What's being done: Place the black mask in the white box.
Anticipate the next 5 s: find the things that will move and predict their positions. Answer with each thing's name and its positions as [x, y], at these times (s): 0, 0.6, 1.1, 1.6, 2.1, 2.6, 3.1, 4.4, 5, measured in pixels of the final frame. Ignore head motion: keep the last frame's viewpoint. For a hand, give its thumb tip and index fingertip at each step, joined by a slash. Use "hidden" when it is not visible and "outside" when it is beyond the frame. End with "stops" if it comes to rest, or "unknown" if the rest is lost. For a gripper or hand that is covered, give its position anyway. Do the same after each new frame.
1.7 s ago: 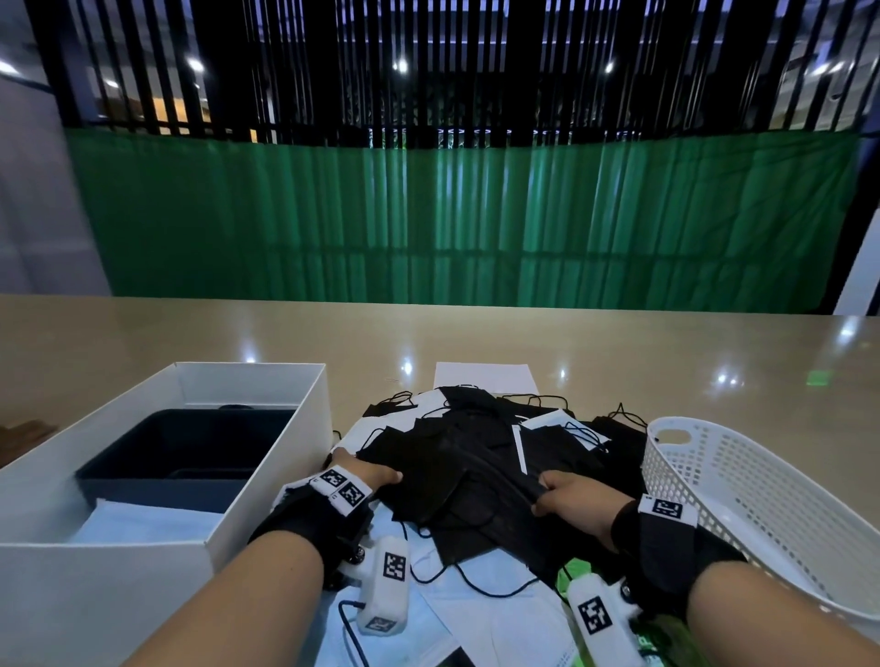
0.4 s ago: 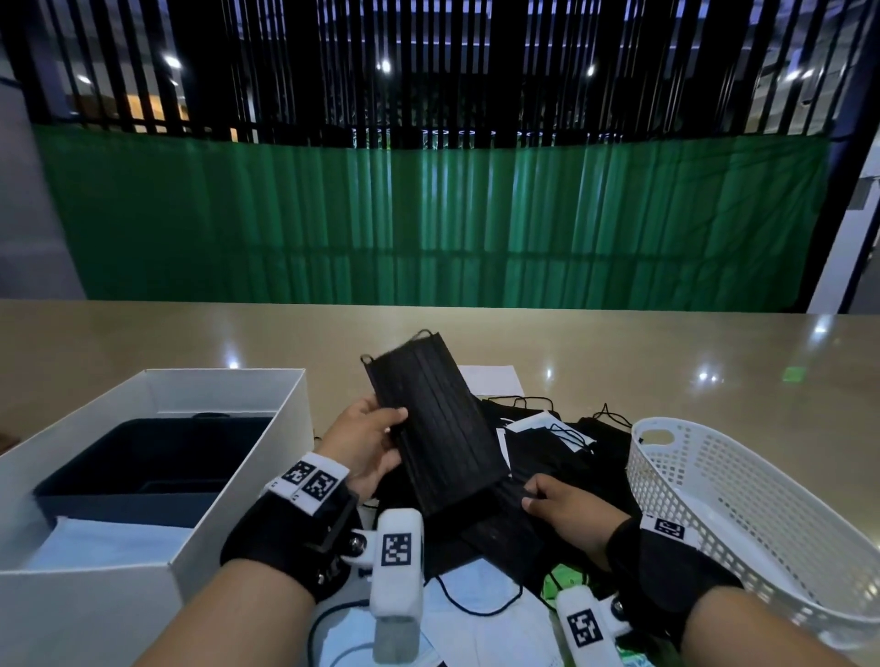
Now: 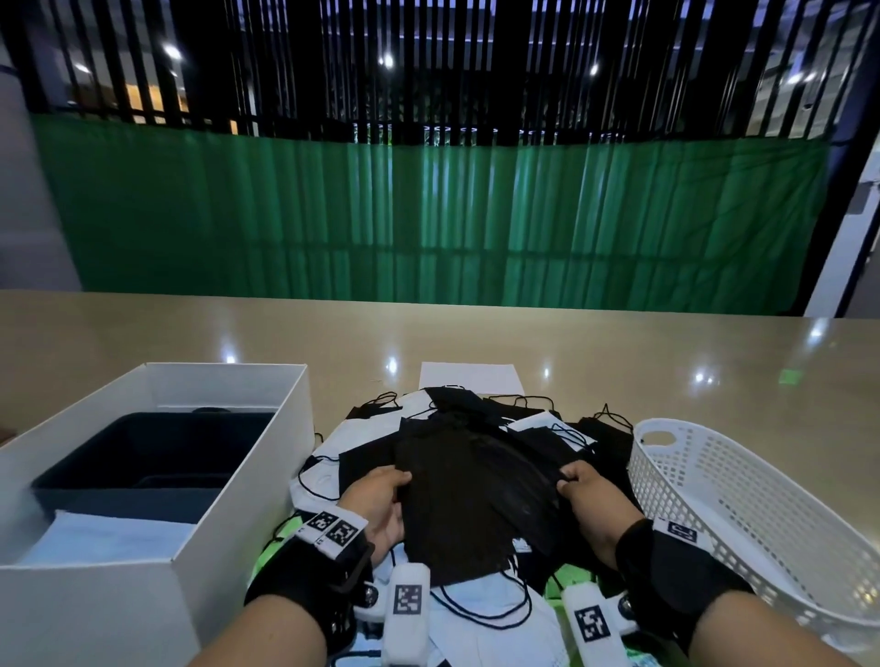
stack of black masks: [451, 502] [451, 501] [454, 513] [447, 513] [428, 486] [429, 490] [414, 482] [422, 481] [463, 451]
left hand: [408, 479]/[419, 471] [392, 453]/[422, 467] [379, 445]/[421, 459] [426, 478]/[439, 475] [369, 448]/[397, 450] [372, 448]/[401, 450] [380, 456]/[403, 450] [402, 460]/[410, 450] [431, 468]/[437, 450]
right hand: [559, 487]/[552, 486] [525, 428]/[506, 410] [478, 502]/[493, 511] [475, 529]/[489, 523] [498, 478]/[512, 480] [463, 486]/[483, 491] [570, 405]/[573, 409] [478, 460]/[481, 460] [533, 450]/[520, 439]

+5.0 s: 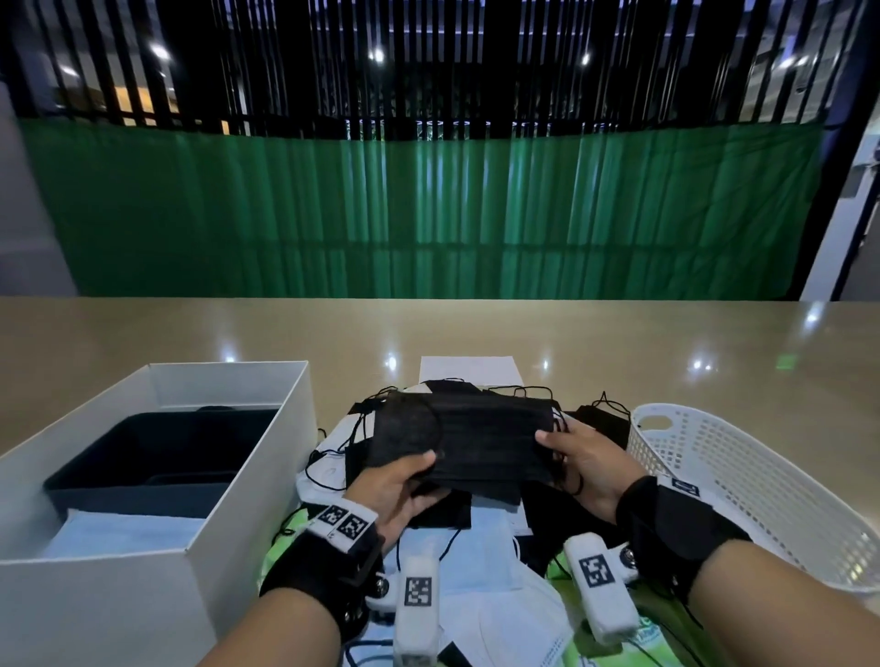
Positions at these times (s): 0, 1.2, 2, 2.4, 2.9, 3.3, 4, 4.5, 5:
stack of black masks: [465, 440] [485, 463] [508, 498] [499, 480] [491, 474] [474, 444] [431, 359] [270, 335] [168, 418]
left hand: [434, 457]/[439, 440] [430, 465]/[427, 452] [467, 539]/[443, 494] [411, 438]/[410, 437] [431, 419]/[449, 394] [426, 377]/[438, 347] [355, 254]/[377, 246] [129, 271]/[142, 274] [32, 329]/[27, 335]
right hand: [533, 436]/[520, 427] [533, 448]/[533, 433] [546, 472]/[548, 457] [546, 472]/[548, 456] [550, 478]/[552, 455] [541, 465]/[546, 460] [497, 420]/[511, 412] [418, 356]/[421, 333] [300, 401]/[275, 396]

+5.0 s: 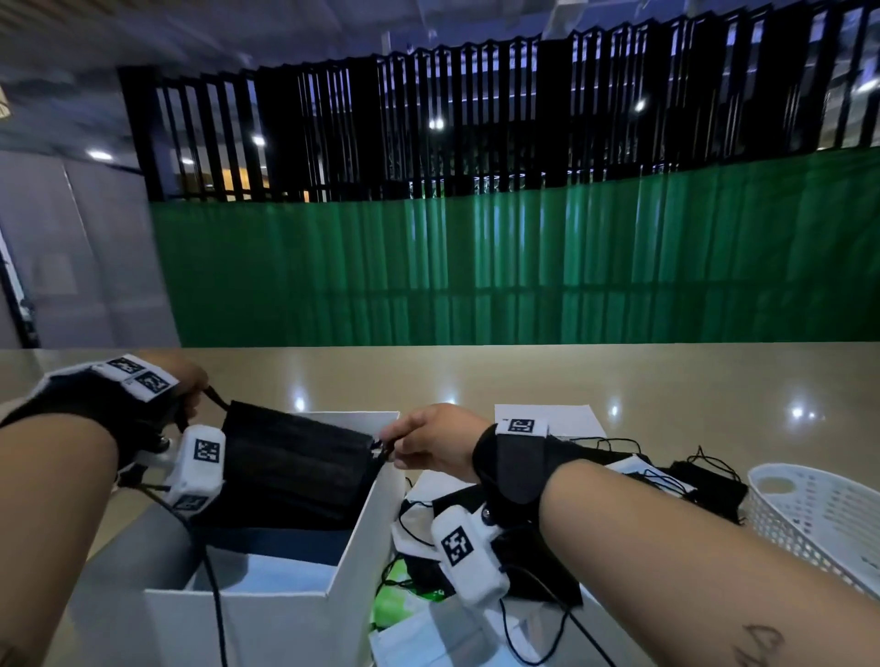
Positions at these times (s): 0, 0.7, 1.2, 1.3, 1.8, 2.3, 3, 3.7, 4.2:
stack of black masks: [529, 535] [529, 535] [529, 535] [529, 535] [539, 536] [521, 501] [528, 466] [539, 507] [574, 488]
left hand: [191, 385]/[191, 390] [399, 362]/[392, 379] [511, 470]/[492, 480] [513, 494]/[487, 503] [532, 532]/[499, 527] [481, 486]/[472, 490] [515, 437]/[511, 444] [517, 510]/[504, 496] [562, 480]/[569, 460]
right hand: [404, 452]/[383, 447] [535, 448]/[529, 447] [660, 506]/[669, 517] [664, 512]/[668, 527] [652, 536]/[670, 549] [643, 543]/[663, 557] [648, 547]/[658, 555] [649, 546]/[657, 556] [646, 540]/[652, 554]

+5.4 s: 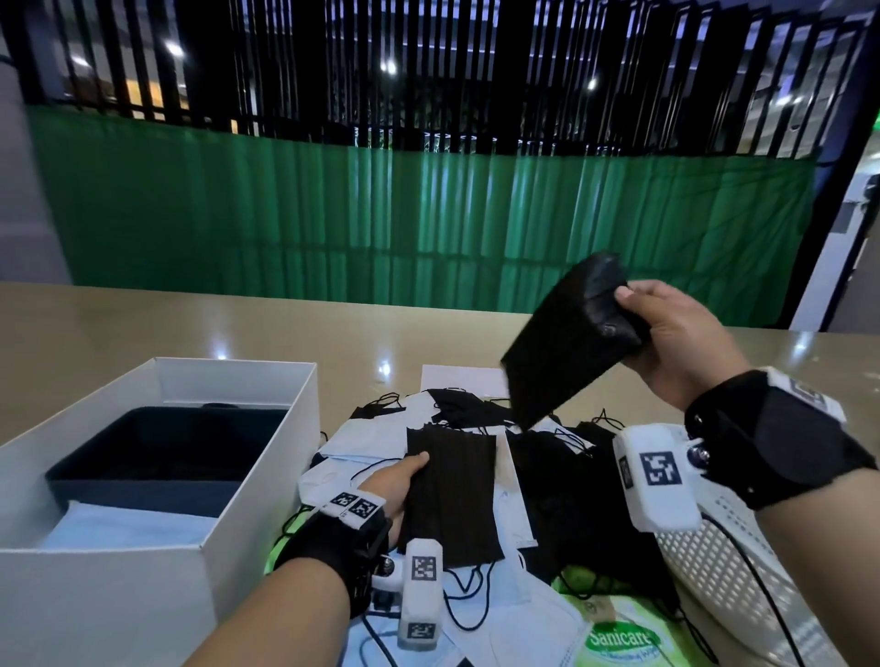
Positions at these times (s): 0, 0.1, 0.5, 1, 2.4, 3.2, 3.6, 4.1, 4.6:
stack of black masks: [452, 495] [454, 499] [470, 508] [432, 452] [492, 510] [511, 456] [524, 422] [454, 348] [288, 350]
left hand: [432, 456]/[440, 473] [425, 449]/[441, 465] [443, 445]/[461, 471] [404, 443]/[427, 442] [439, 464]/[418, 445] [444, 485]/[446, 479] [419, 384]/[423, 391] [348, 303]/[361, 298] [161, 286]/[179, 279]
right hand: [617, 289]/[624, 292] [571, 304]/[575, 304] [483, 440]/[472, 408] [478, 447]/[485, 433] [539, 473]/[531, 482] [552, 439]/[544, 424] [578, 432]/[571, 427] [585, 375]/[601, 362] [426, 366]/[430, 349]

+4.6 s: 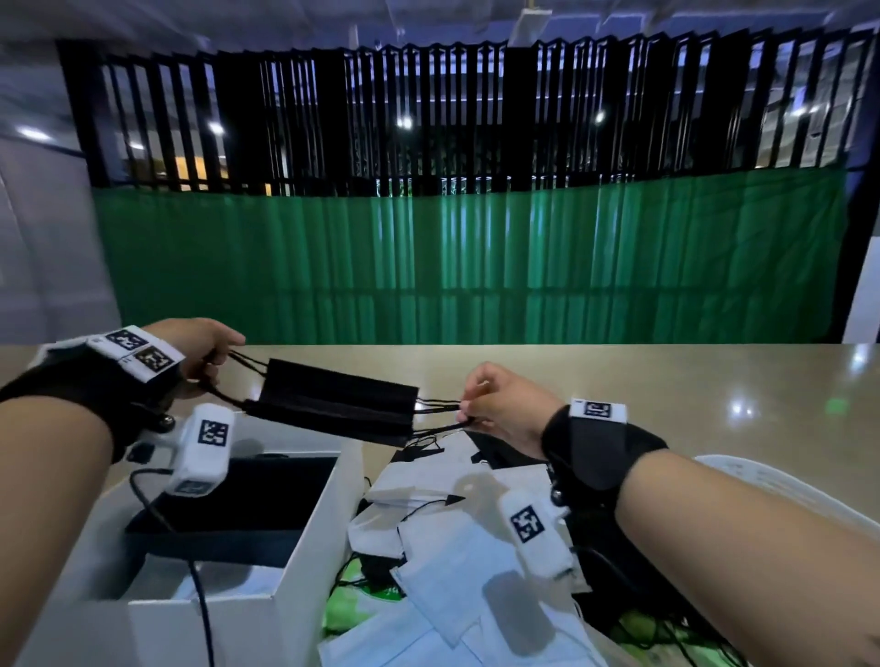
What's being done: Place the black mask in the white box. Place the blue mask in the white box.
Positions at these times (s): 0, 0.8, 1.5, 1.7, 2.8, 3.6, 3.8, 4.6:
stack of blue masks: [467, 564] [467, 564] [467, 564] [467, 564] [485, 465] [498, 542] [497, 543] [533, 504]
left hand: [224, 350]/[241, 343] [205, 416]/[203, 420] [483, 434]/[476, 441] [483, 498]/[462, 502] [477, 442]/[484, 451] [452, 502]/[478, 514] [450, 492]/[485, 515] [511, 494]/[518, 476]
right hand: [465, 410]/[468, 393] [366, 458]/[358, 443] [583, 513]/[586, 517] [587, 534]/[585, 534] [575, 549]/[574, 550] [559, 457]/[559, 452] [502, 522]/[493, 514] [541, 502]/[520, 496]

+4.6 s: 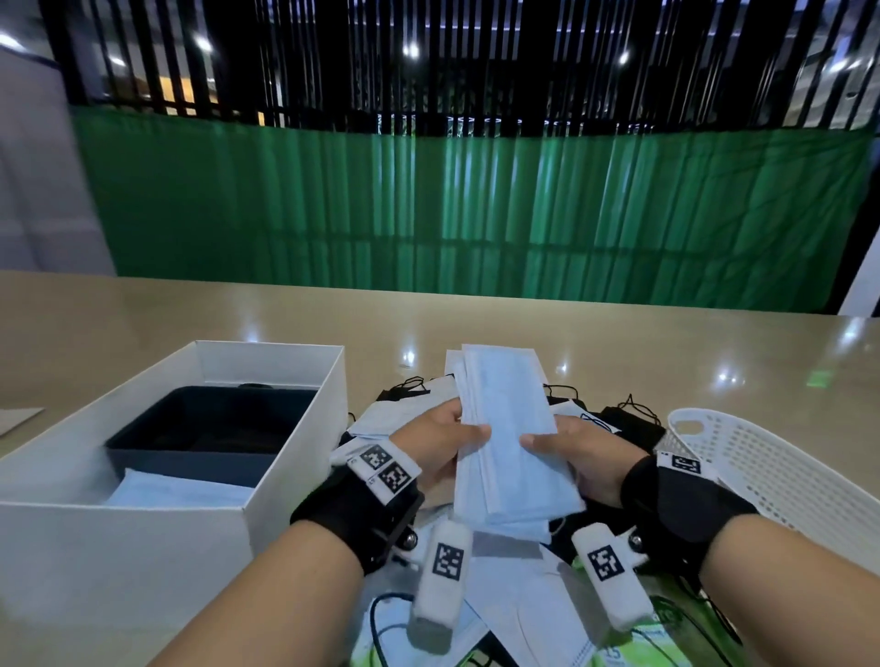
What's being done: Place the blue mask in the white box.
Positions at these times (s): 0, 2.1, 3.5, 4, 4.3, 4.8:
stack of blue masks: [509, 437] [574, 472] [552, 423] [567, 430] [571, 491] [570, 501]
left hand: [490, 432]/[498, 416] [546, 450]/[555, 449] [564, 439]/[559, 396] [505, 406]/[490, 399] [457, 493]/[429, 495] [452, 426]/[440, 424]
right hand: [518, 440]/[499, 435] [584, 438]/[579, 474] [539, 441]/[534, 408] [570, 429]/[566, 418] [569, 487]/[564, 477] [574, 497]/[566, 494]

